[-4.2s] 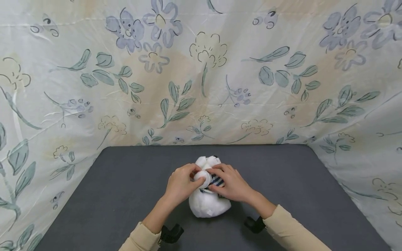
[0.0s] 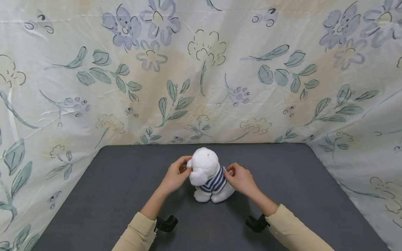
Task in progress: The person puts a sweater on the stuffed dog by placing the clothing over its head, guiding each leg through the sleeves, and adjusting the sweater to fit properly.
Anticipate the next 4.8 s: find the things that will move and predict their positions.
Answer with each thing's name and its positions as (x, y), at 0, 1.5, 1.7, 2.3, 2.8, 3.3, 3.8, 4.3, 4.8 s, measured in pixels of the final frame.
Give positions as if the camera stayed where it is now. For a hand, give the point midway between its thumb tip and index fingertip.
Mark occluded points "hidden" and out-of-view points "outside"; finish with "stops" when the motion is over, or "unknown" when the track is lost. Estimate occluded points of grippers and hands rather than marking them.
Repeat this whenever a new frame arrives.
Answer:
right hand: (228, 173) (222, 169) (222, 169) (219, 165) (230, 168) (232, 170) (232, 170) (224, 172) (213, 179)

